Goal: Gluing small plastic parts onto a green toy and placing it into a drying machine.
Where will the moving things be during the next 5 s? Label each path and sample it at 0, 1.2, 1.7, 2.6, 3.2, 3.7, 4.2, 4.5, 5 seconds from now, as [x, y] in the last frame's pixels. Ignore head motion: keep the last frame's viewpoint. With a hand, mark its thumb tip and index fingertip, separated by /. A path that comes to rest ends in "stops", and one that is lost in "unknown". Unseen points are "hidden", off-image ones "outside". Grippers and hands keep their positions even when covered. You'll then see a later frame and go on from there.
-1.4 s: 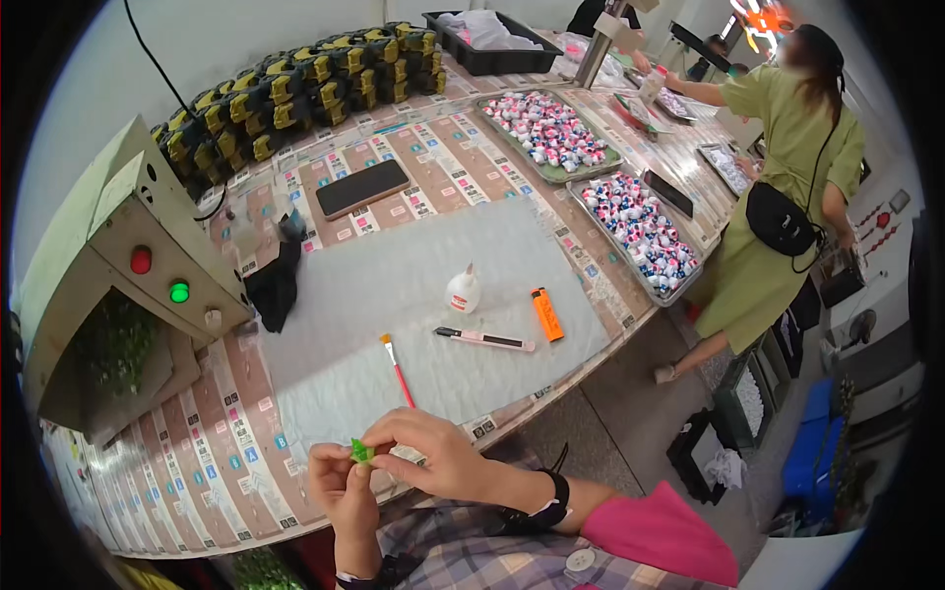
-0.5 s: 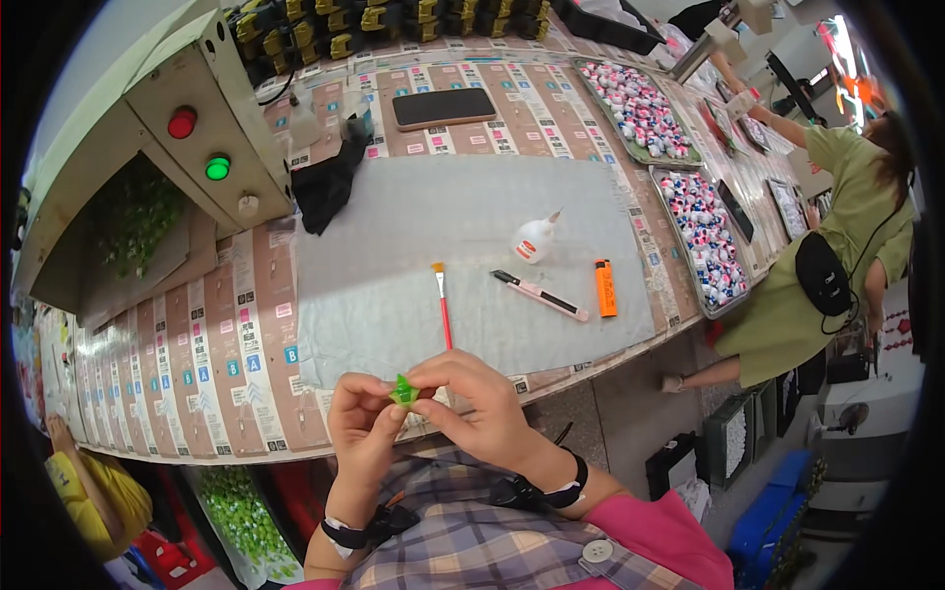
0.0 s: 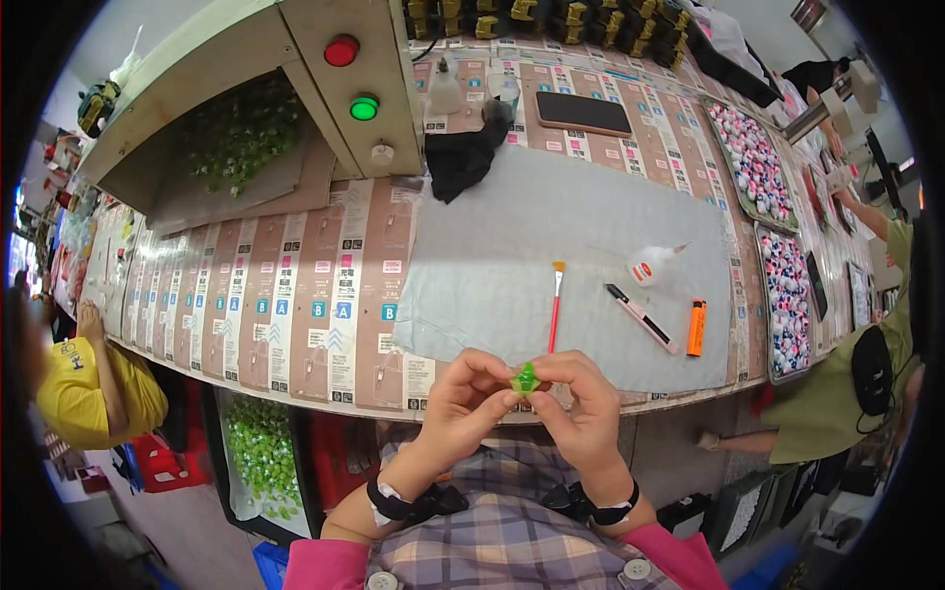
small green and white toy: hidden hidden hidden hidden hidden hidden [362, 271] [472, 345] [499, 381]
left hand: [511, 396]/[504, 374] [522, 413]/[493, 345] [514, 410]/[496, 336] [188, 411]/[189, 397] [341, 76]/[339, 70] [330, 88]/[325, 77] [341, 269]/[359, 246] [460, 354]/[464, 323] [490, 396]/[487, 365]
right hand: [528, 393]/[533, 376] [530, 409]/[541, 397] [536, 400]/[546, 391] [531, 358]/[529, 355] [543, 360]/[540, 365] [524, 370]/[525, 377] [528, 369]/[528, 379] [507, 373]/[517, 359] [509, 386]/[515, 373]

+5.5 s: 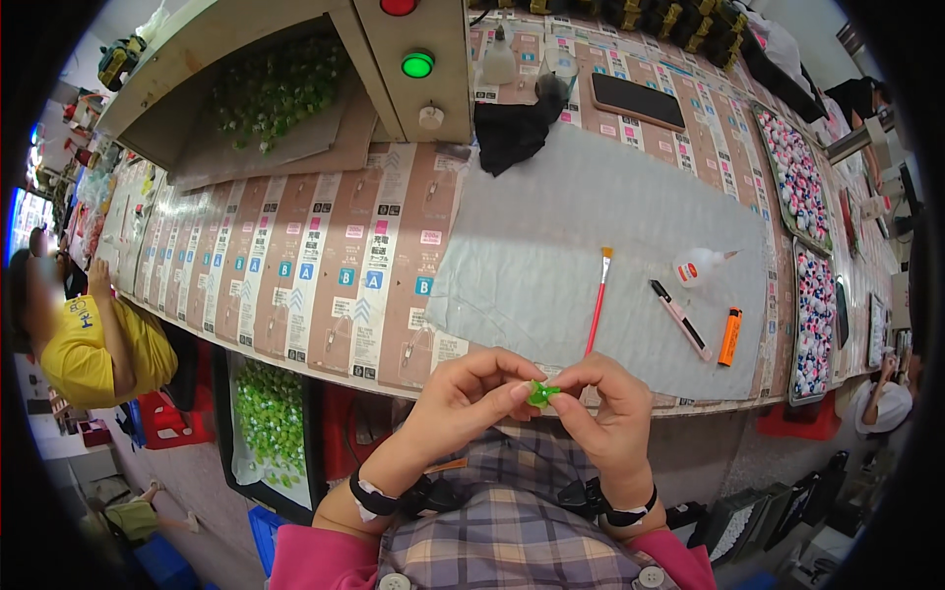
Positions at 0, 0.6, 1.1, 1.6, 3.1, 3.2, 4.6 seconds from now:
white glue bottle with red label: [695, 267] [695, 267] [695, 267] [695, 267] [695, 267] [695, 267] [674, 414]
left hand: [522, 389]/[537, 375] [521, 381]/[539, 364] [527, 384]/[542, 370] [530, 383]/[547, 368] [546, 416]/[568, 377] [544, 416]/[566, 379] [534, 410]/[546, 376]
right hand: [553, 397]/[554, 382] [554, 391]/[555, 367] [559, 390]/[555, 364] [557, 394]/[559, 361] [564, 406]/[575, 392] [563, 406]/[574, 392] [677, 451]/[677, 394]

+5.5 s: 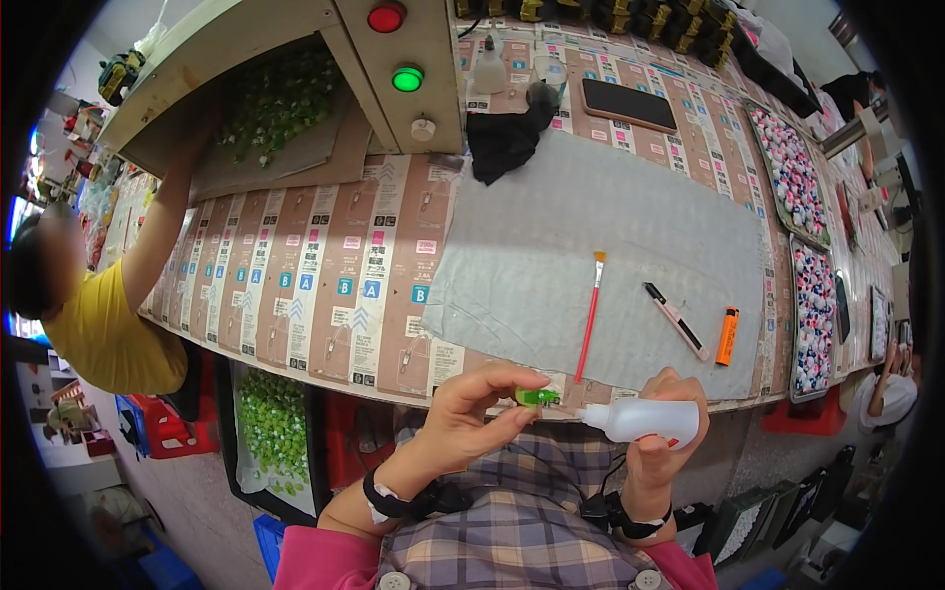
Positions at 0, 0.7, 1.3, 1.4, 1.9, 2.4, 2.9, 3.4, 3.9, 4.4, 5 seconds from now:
small green and white toy: [534, 397] [514, 391] [519, 390] [532, 392] [561, 405] [555, 418] [549, 415] [546, 424] [539, 425] [545, 425] [533, 425]
white glue bottle with red label: [647, 422] [705, 308] [684, 253] stops
left hand: [528, 418]/[543, 381] [501, 407]/[523, 371] [514, 412]/[519, 377] [525, 414]/[531, 379] [547, 422]/[552, 378] [536, 414]/[569, 409] [527, 405]/[574, 407] [520, 412]/[566, 410] [522, 408]/[567, 422] [525, 410]/[567, 421] [512, 416]/[549, 418]
right hand: [642, 451]/[652, 401] [699, 316]/[717, 288] [700, 279]/[734, 259] [649, 343]/[675, 306] [553, 424]/[555, 387] [549, 432]/[549, 399] [542, 432]/[539, 397] [541, 437]/[537, 401] [542, 431]/[541, 405] [548, 430]/[543, 403] [532, 436]/[534, 412]

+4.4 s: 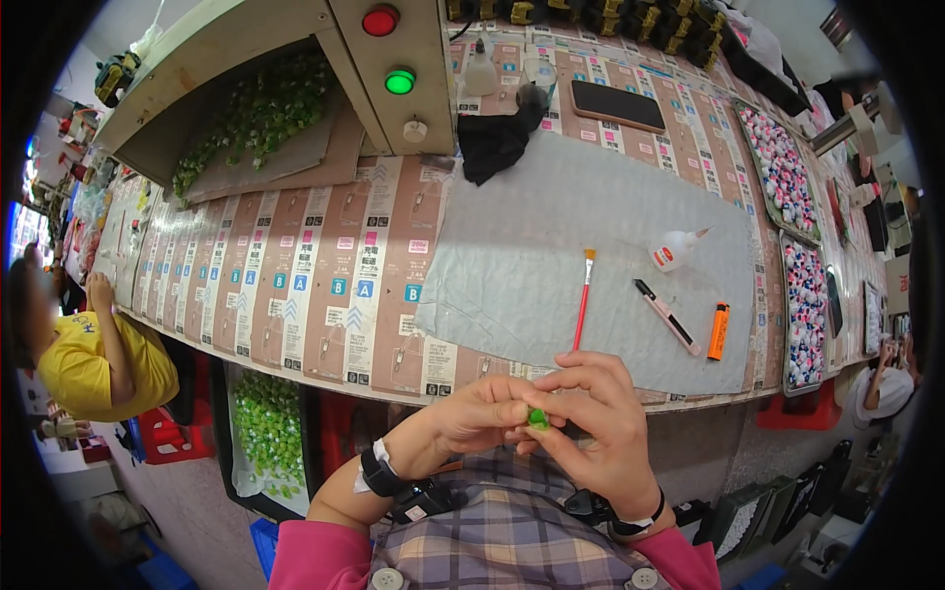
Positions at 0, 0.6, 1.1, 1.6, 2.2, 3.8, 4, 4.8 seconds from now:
small green and white toy: [537, 419] [526, 419] [508, 420] [502, 419] [492, 413] [477, 397] [482, 409] [518, 412]
left hand: [517, 404]/[559, 416] [504, 411]/[541, 413] [484, 411]/[518, 416] [482, 411]/[509, 417] [470, 405]/[500, 408] [455, 386]/[477, 395] [460, 400]/[498, 407] [495, 403]/[536, 401]
right hand: [540, 424]/[535, 397] [525, 431]/[526, 407] [516, 433]/[512, 403] [511, 431]/[501, 398] [505, 426]/[499, 394] [491, 415]/[484, 383] [495, 420]/[490, 391] [517, 425]/[511, 392]

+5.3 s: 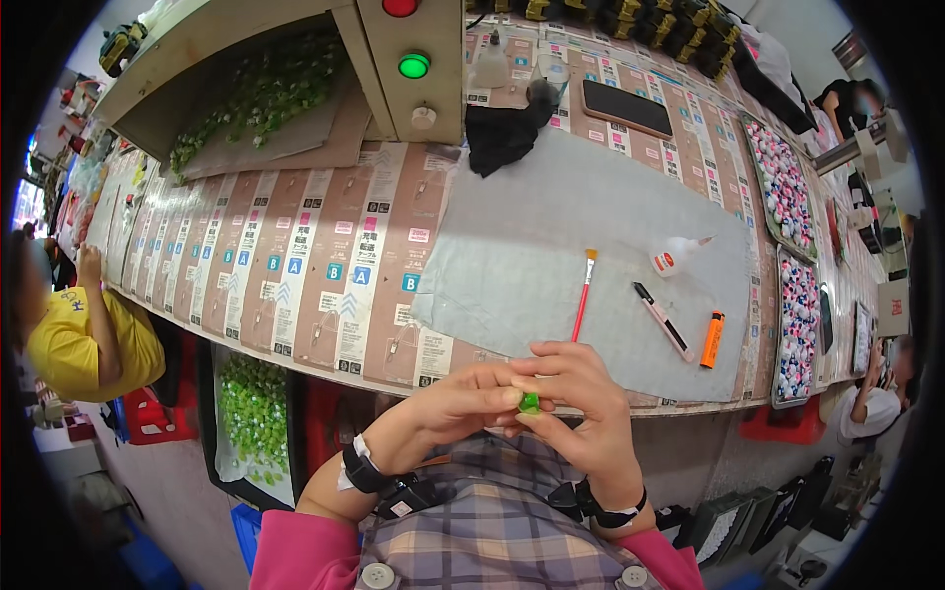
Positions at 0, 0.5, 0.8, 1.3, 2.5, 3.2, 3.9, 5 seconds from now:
left hand: [514, 391]/[550, 402] [514, 395]/[552, 401] [510, 399]/[549, 406] [509, 402]/[546, 410] [503, 400]/[536, 406] [513, 399]/[547, 406] [518, 399]/[544, 390] [533, 416]/[549, 385]
right hand: [523, 415]/[520, 382] [525, 415]/[523, 386] [530, 419]/[525, 389] [531, 421]/[526, 393] [528, 421]/[526, 389] [531, 419]/[528, 391] [545, 412]/[540, 372] [559, 400]/[565, 388]

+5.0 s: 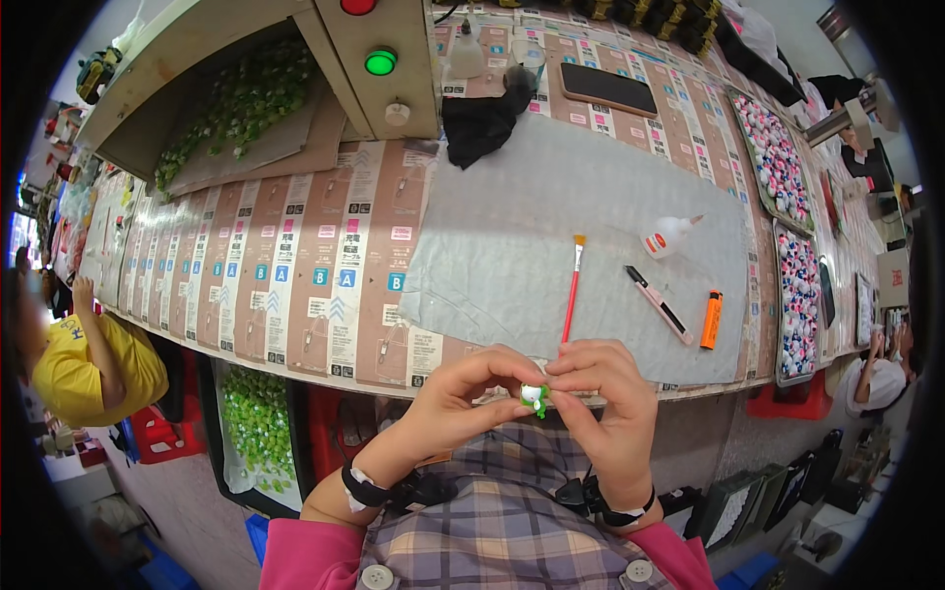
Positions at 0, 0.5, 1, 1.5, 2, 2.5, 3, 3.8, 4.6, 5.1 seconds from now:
small green and white toy: [536, 398] [540, 401] [533, 393] [515, 375] [525, 385] [535, 385] [517, 381] [520, 388] [521, 393] [522, 396]
pink utility knife with black tip: [659, 304] [659, 304] [659, 304] [653, 299] [563, 389] [574, 404] [559, 411] [560, 404] [544, 409] [543, 408]
left hand: [525, 411]/[540, 379] [531, 410]/[543, 382] [523, 405]/[537, 371] [497, 380]/[532, 356] [505, 375]/[543, 365] [526, 402]/[543, 344] [512, 395]/[524, 350] [521, 403]/[534, 359] [518, 403]/[541, 366] [522, 407]/[543, 368]
right hand: [551, 394]/[556, 382] [555, 395]/[560, 387] [605, 350]/[610, 343] [654, 302]/[655, 276] [529, 404]/[531, 355] [537, 402]/[534, 363] [539, 417]/[526, 363] [534, 404]/[533, 371] [537, 415]/[536, 370] [539, 415]/[537, 374]

